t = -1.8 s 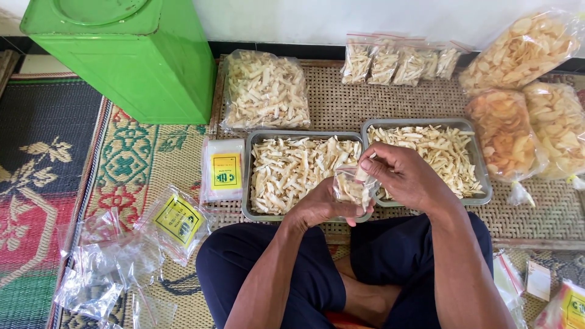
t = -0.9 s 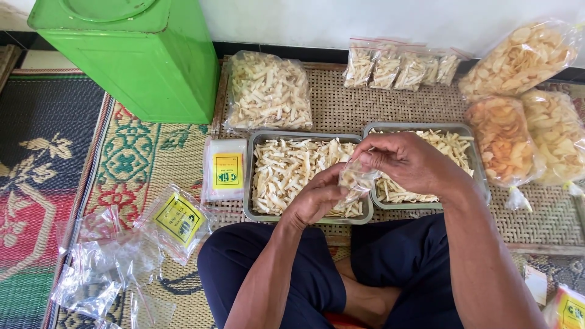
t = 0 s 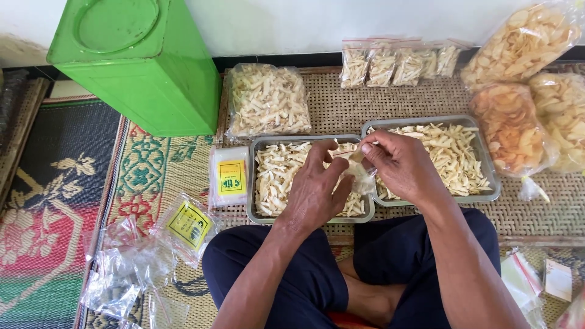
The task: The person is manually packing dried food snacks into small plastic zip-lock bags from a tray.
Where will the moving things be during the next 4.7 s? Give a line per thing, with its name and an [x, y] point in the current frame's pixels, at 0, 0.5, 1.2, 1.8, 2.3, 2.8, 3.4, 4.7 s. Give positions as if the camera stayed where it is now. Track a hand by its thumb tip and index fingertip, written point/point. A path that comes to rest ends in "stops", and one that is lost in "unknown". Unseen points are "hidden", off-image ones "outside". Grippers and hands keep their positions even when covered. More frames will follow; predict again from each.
small clear zip-lock bag of snack sticks: [356, 172] [352, 168] [345, 180] [351, 187] [347, 186] [349, 181] [345, 177] [337, 171]
left hand: [347, 177]/[345, 169] [382, 190]/[324, 140] [360, 193]/[338, 170] [364, 203]/[344, 172] [363, 196]/[341, 171] [362, 200]/[335, 166] [353, 187]/[354, 174] [339, 193]/[336, 178]
right hand: [365, 146]/[357, 153] [371, 146]/[363, 150] [361, 163]/[352, 169] [369, 177]/[376, 185] [351, 179]/[347, 186] [359, 169]/[355, 176] [367, 156]/[361, 147] [349, 206]/[352, 200]

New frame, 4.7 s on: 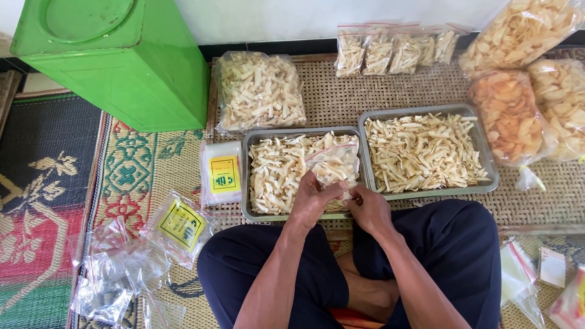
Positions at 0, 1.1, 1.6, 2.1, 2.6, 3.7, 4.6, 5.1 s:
small clear zip-lock bag of snack sticks: [335, 164] [344, 175] [343, 179] [348, 181] [348, 182] [340, 185] [344, 186] [346, 186]
pale dried snack stick: hidden [375, 159] [364, 177] [372, 190] [372, 200] hidden hidden hidden
left hand: [337, 187]/[333, 172] [352, 186]/[347, 167] [352, 186]/[346, 171] [356, 189]/[353, 177] [354, 187]/[352, 177] [354, 189]/[351, 180] [355, 188]/[353, 182] [357, 188]/[356, 182]
right hand: [347, 200]/[350, 194] [387, 149]/[381, 145] [371, 168]/[360, 167] [372, 176]/[362, 167] [372, 187]/[370, 193] [341, 168]/[334, 171] [360, 178]/[346, 183] [361, 175]/[348, 178]

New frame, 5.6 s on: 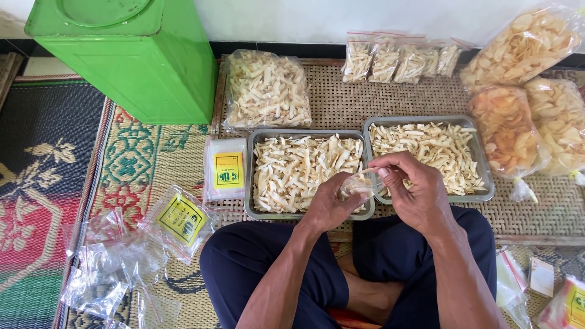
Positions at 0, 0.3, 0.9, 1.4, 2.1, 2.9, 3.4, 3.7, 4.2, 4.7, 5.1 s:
small clear zip-lock bag of snack sticks: [359, 185] [362, 185] [361, 185] [355, 176] [327, 170] [338, 188] [348, 198] [350, 201] [352, 211] [360, 210] [360, 211]
left hand: [365, 191]/[362, 182] [365, 190]/[362, 180] [365, 193]/[363, 181] [362, 200]/[360, 180] [334, 189]/[327, 173] [353, 200]/[344, 182] [353, 209]/[347, 188] [357, 208]/[350, 189] [369, 218]/[364, 198] [371, 218]/[367, 207] [370, 217]/[365, 206]
right hand: [379, 166]/[371, 163] [391, 164]/[381, 166] [377, 182]/[372, 183] [396, 152]/[394, 154] [342, 206]/[348, 192] [373, 197]/[374, 188] [371, 195]/[365, 190] [366, 195]/[363, 196] [359, 205]/[353, 200] [375, 204]/[368, 197] [378, 206]/[370, 201]

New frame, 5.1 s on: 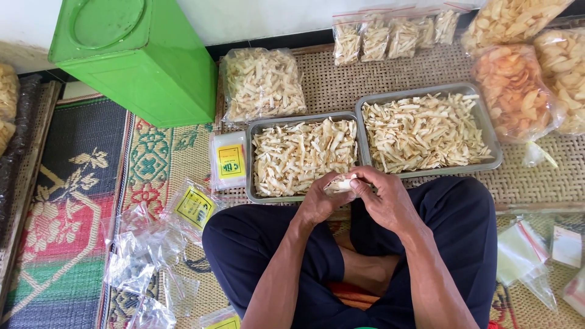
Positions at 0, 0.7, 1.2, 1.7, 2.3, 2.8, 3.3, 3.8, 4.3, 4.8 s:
small clear zip-lock bag of snack sticks: [341, 185] [340, 186] [343, 186] [342, 182] [338, 181] [343, 180] [344, 179] [345, 181] [344, 174] [348, 169]
left hand: [354, 191]/[350, 181] [354, 191]/[350, 182] [354, 188]/[350, 181] [352, 187]/[349, 182] [351, 179]/[350, 177] [352, 185]/[353, 172] [354, 183]/[353, 177] [357, 195]/[353, 176] [352, 189]/[346, 171] [348, 183]/[349, 169]
right hand: [354, 177]/[348, 174] [350, 179]/[350, 178] [355, 178]/[351, 173] [358, 169]/[357, 164] [349, 168]/[346, 174] [352, 156]/[353, 163] [350, 166]/[351, 170] [359, 177]/[368, 184] [358, 167]/[360, 176] [361, 149]/[354, 151]

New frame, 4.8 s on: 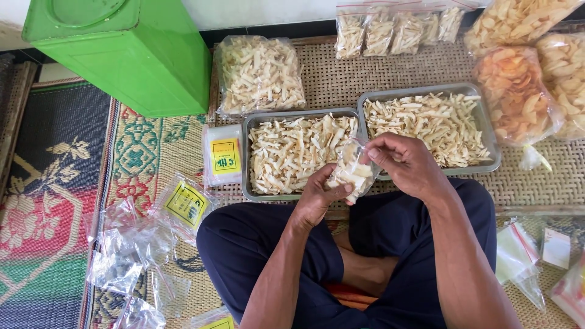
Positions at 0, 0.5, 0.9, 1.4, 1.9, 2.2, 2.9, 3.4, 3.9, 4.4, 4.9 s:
small clear zip-lock bag of snack sticks: [353, 170] [347, 172] [335, 168] [327, 169] [321, 166] [326, 165] [331, 172] [340, 178] [339, 182] stops
pale dried snack stick: hidden hidden hidden hidden hidden hidden hidden [366, 158] [345, 174] [350, 185] [344, 182]
left hand: [352, 185]/[353, 169] [354, 180]/[352, 163] [351, 185]/[342, 156] [353, 186]/[331, 152] [346, 173]/[316, 152] [338, 174]/[325, 153] [354, 181]/[339, 157] [353, 188]/[344, 172] [356, 187]/[345, 172] [356, 191]/[347, 175] [360, 191]/[351, 181]
right hand: [370, 150]/[362, 151] [355, 154]/[360, 142] [372, 139]/[370, 145] [334, 177]/[346, 176] [345, 179]/[350, 190] [347, 178]/[348, 184] [353, 177]/[350, 182] [366, 164]/[367, 175] [356, 176]/[356, 185] [361, 187]/[375, 197] [357, 179]/[361, 191]

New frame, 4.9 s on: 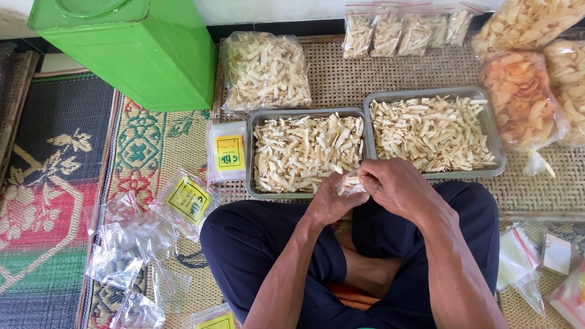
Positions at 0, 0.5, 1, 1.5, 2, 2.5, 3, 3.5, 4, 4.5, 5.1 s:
small clear zip-lock bag of snack sticks: [349, 185] [351, 186] [351, 185] [340, 170] [329, 166] [329, 166] [333, 167] [337, 169] [337, 177] [338, 178] [349, 177]
thin pale dried snack stick: hidden hidden hidden hidden hidden hidden [370, 152] [353, 161] hidden hidden hidden
left hand: [369, 191]/[360, 181] [373, 193]/[364, 181] [369, 190]/[363, 179] [354, 175]/[348, 168] [342, 170]/[334, 162] [340, 169]/[332, 160] [346, 172]/[335, 164] [347, 175]/[338, 164] [355, 182]/[344, 169] [356, 187]/[347, 174] [353, 197]/[352, 163]
right hand: [366, 180]/[370, 192] [360, 178]/[355, 176] [352, 171]/[350, 176] [373, 152]/[367, 147] [325, 172]/[332, 160] [344, 168]/[344, 165] [371, 160]/[369, 152] [361, 161]/[355, 166] [347, 171]/[344, 178] [343, 168]/[340, 165] [370, 153]/[367, 154]

